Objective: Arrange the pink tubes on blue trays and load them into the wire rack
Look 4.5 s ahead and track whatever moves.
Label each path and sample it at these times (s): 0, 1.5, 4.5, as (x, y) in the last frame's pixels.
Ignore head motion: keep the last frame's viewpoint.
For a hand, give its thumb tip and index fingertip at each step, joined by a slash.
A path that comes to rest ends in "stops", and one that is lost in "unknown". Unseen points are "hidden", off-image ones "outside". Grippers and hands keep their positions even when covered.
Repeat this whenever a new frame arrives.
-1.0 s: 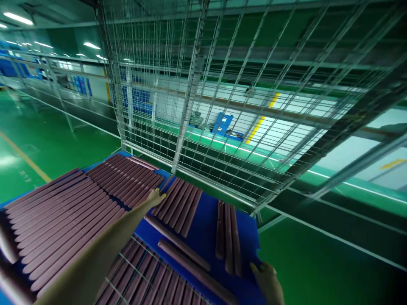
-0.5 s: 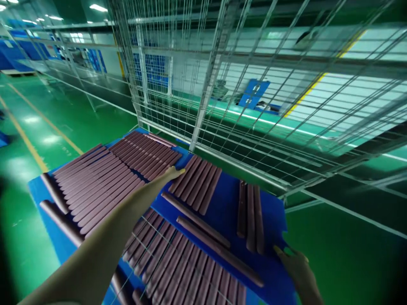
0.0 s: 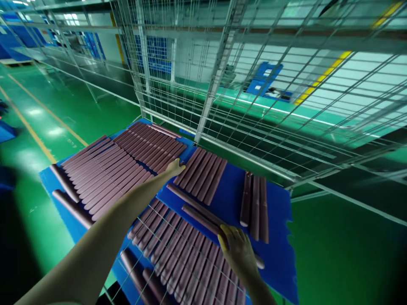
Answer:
pair of pink tubes: (209, 220) outside hidden
left hand: (185, 167)/(180, 161) outside outside

